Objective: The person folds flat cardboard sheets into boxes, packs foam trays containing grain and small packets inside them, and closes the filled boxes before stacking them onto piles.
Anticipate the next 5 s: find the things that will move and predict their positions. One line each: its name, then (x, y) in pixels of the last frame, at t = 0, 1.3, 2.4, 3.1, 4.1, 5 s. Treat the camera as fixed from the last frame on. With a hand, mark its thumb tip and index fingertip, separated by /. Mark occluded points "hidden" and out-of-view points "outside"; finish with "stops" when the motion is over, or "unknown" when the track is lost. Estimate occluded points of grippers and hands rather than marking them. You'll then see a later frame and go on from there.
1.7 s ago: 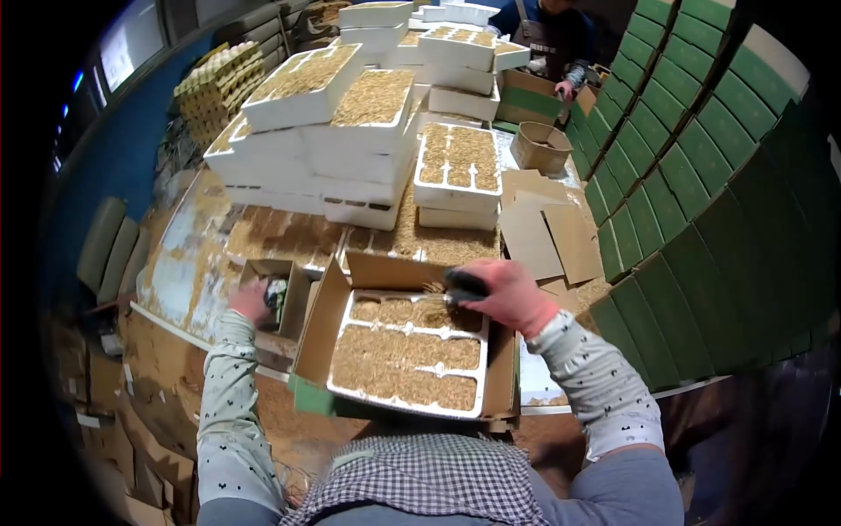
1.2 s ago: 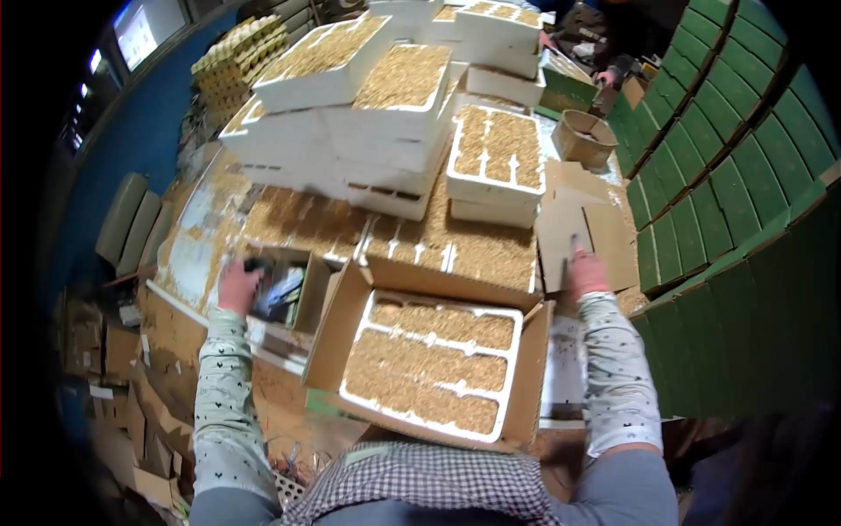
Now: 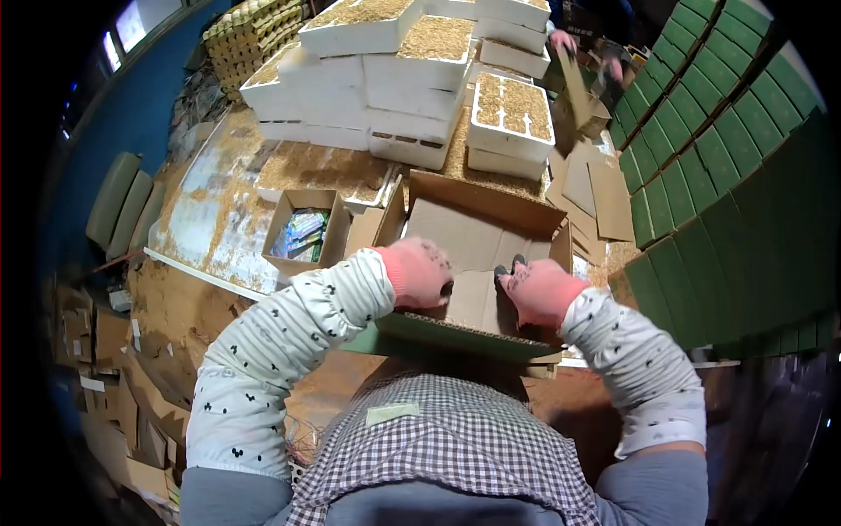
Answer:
green cardboard box: (467, 274) hidden (812, 269) hidden hidden hidden
stack of green boxes: (736, 270) (767, 241) (751, 299) (786, 307) (752, 298) (752, 298)
green cardboard box: hidden (586, 305) (586, 305) (586, 305) (405, 297) (365, 222)
left hand: (435, 303)/(439, 276) (806, 132)/(792, 101) (660, 324)/(667, 317) (701, 366)/(699, 366) (414, 244)/(404, 219) (343, 194)/(331, 146)

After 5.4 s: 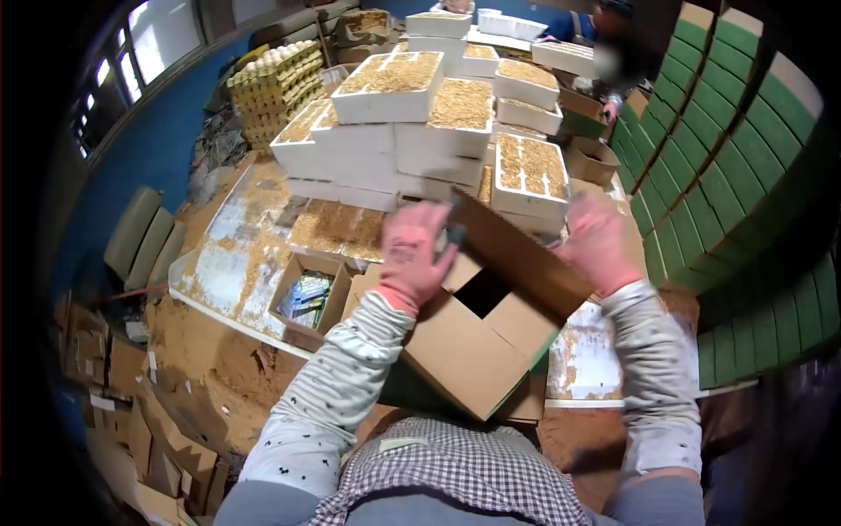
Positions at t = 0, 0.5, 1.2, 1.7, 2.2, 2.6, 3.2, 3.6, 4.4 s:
green cardboard box: (480, 316) (460, 304) (453, 295) (431, 338) (461, 322) (461, 322) (461, 322) (432, 312) (459, 333)
white foam tray of grain: (531, 171) (531, 171) (525, 169) (494, 241) (441, 335) (420, 354) (420, 354) hidden hidden
brown cardboard liner sheet: hidden (624, 244) (624, 244) (624, 244) (624, 244) (600, 228) (468, 261) (439, 297) (458, 326)
left hand: (456, 243)/(446, 203) (358, 280)/(361, 255) (382, 290)/(384, 254) (401, 259)/(411, 240) (329, 270)/(319, 257) (305, 301)/(298, 284) (455, 292)/(462, 237) (353, 280)/(363, 237) (410, 340)/(409, 298)
right hand: (536, 258)/(550, 224) (496, 374)/(511, 346) (558, 174)/(558, 173) (576, 241)/(557, 222) (499, 287)/(491, 268) (591, 239)/(612, 230) (505, 334)/(501, 324) (487, 322)/(474, 270) (508, 361)/(528, 335)

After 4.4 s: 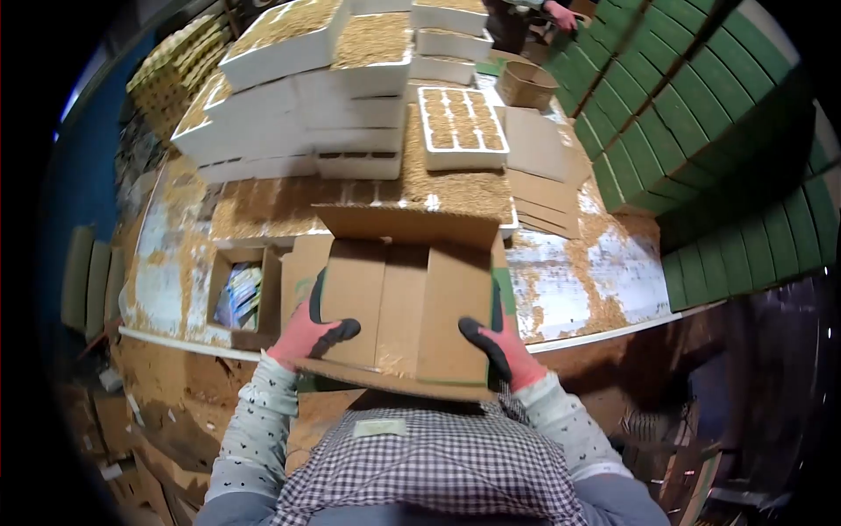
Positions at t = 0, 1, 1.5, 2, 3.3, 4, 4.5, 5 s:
green cardboard box: (407, 305) (614, 252) stops
brown cardboard liner sheet: (405, 296) (565, 274) (618, 266) stops
green cardboard box: (305, 283) (372, 293) (407, 283) (420, 310) (385, 287) (379, 290) (395, 260) (390, 258)
white foam tray of grain: (463, 125) (463, 125) (463, 125) (463, 125) (494, 132) (389, 283) stops
left hand: (354, 326)/(342, 275) (422, 389)/(431, 371) (382, 233)/(359, 230) (353, 234)/(330, 203) (326, 244)/(330, 203) (297, 254)/(298, 221) (309, 240)/(306, 214) (304, 244)/(299, 225)
right hand: (470, 327)/(487, 290) (481, 202)/(487, 158) (455, 331)/(429, 239) (517, 233)/(507, 224) (581, 155)/(561, 142) (431, 232)/(415, 223) (417, 184)/(438, 130) (415, 190)/(405, 152)

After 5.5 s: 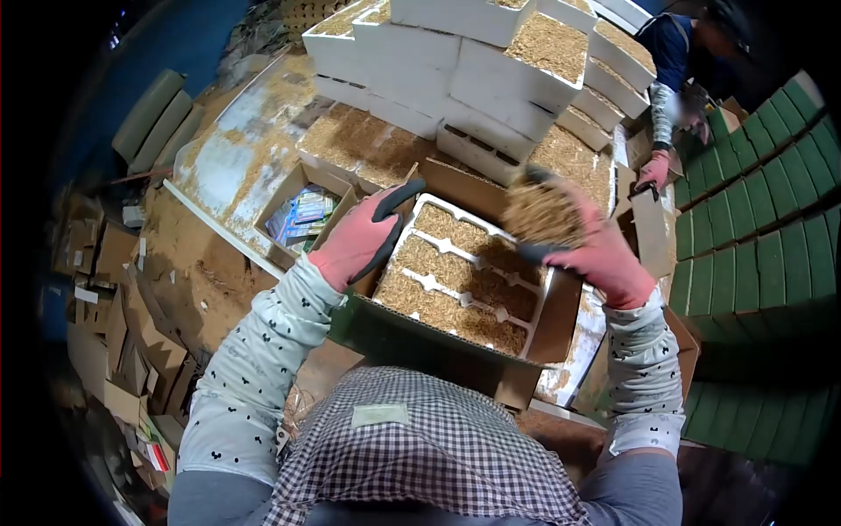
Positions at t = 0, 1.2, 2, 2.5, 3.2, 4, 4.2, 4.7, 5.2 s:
green cardboard box: (457, 289) (469, 268) (473, 286) (630, 419) (681, 380) stops
brown cardboard liner sheet: (649, 234) (663, 192) (471, 283) (618, 412) (686, 378) stops
green cardboard box: hidden (353, 252) (353, 252) (353, 252) (353, 252) (453, 312) (489, 331) (478, 313) (463, 319)
left hand: (398, 218)/(421, 185) (296, 156)/(294, 147) (420, 296)/(398, 225) (613, 339)/(625, 325) (629, 304)/(632, 286) (488, 263)/(480, 195) (506, 318)/(526, 264) (439, 243)/(446, 173) (480, 201)/(470, 162)
right hand: (540, 247)/(552, 185) (689, 204)/(692, 203) (520, 301)/(523, 287) (605, 487)/(612, 469) (658, 425)/(657, 415) (641, 370)/(711, 319) (577, 347)/(602, 294) (582, 415)/(559, 333) (523, 292)/(548, 251)

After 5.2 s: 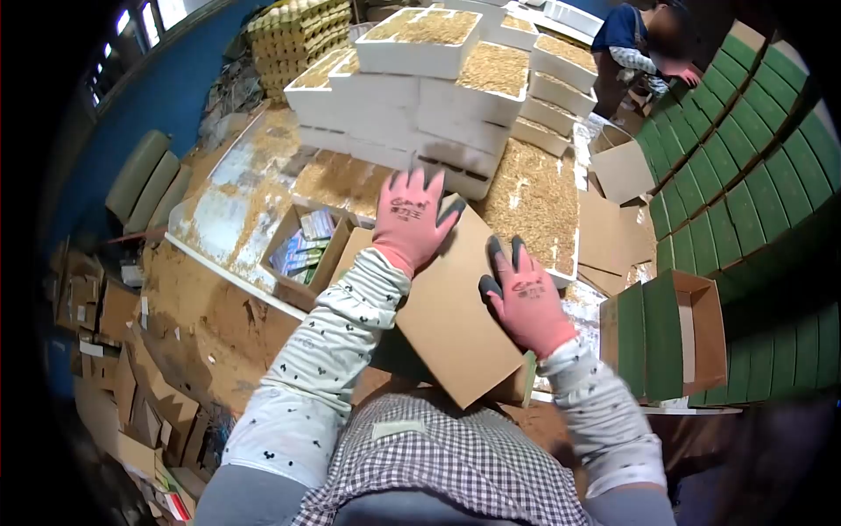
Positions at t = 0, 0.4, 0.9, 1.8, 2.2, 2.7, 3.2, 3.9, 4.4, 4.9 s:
green cardboard box: (670, 335) (670, 335) (670, 335) (670, 335) (670, 335) (670, 335) (670, 335) (670, 335) (670, 335) (643, 346)
green cardboard box: (453, 309) (429, 279) (416, 296) (432, 326) (432, 294) (432, 294) (432, 294) (436, 289) (752, 344) (696, 338)
white foam tray of grain: (536, 230) (536, 230) (536, 230) (479, 247) (431, 302) (421, 313) hidden hidden hidden hidden
brown cardboard liner sheet: hidden hidden (606, 273) (606, 273) (606, 273) (613, 270) (469, 235) (445, 295) (742, 329) (701, 340)
left hand: (449, 203)/(436, 175) (314, 264)/(317, 239) (347, 273)/(349, 242) (364, 232)/(379, 213) (314, 224)/(317, 220) (283, 219)/(272, 210) (423, 256)/(434, 205) (395, 310)/(383, 256) (669, 290)/(671, 260) (623, 296)/(624, 289)
right hand: (500, 275)/(513, 235) (498, 355)/(515, 324) (569, 252)/(566, 258) (560, 236)/(546, 226) (485, 262)/(480, 240) (576, 254)/(596, 247) (493, 317)/(482, 306) (507, 325)/(526, 303) (723, 424)/(733, 411) (690, 416)/(692, 412)

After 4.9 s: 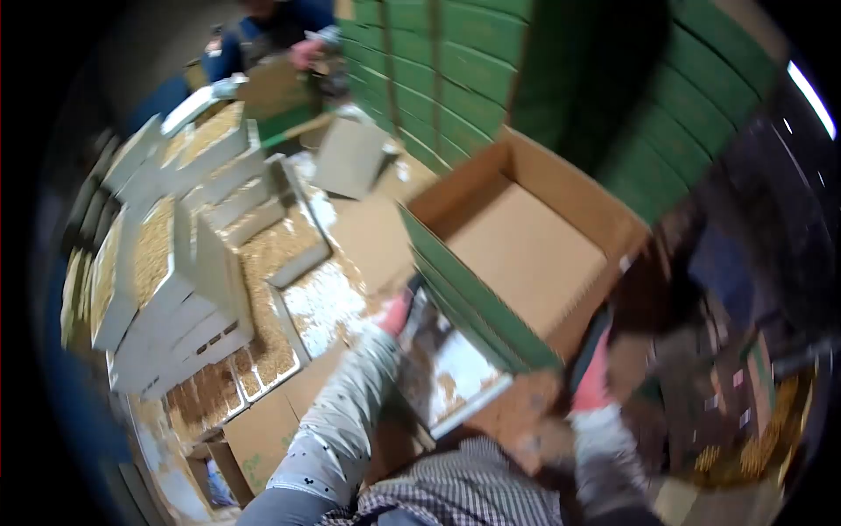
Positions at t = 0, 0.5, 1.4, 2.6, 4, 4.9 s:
green cardboard box: (476, 316) (453, 308) hidden hidden hidden hidden
green cardboard box: (523, 252) (506, 226) hidden hidden hidden hidden
brown cardboard liner sheet: (526, 256) (533, 229) hidden hidden hidden hidden
left hand: (417, 288)/(417, 276) (431, 364)/(413, 335) outside unknown
right hand: (599, 326)/(602, 310) (492, 352)/(499, 332) outside unknown

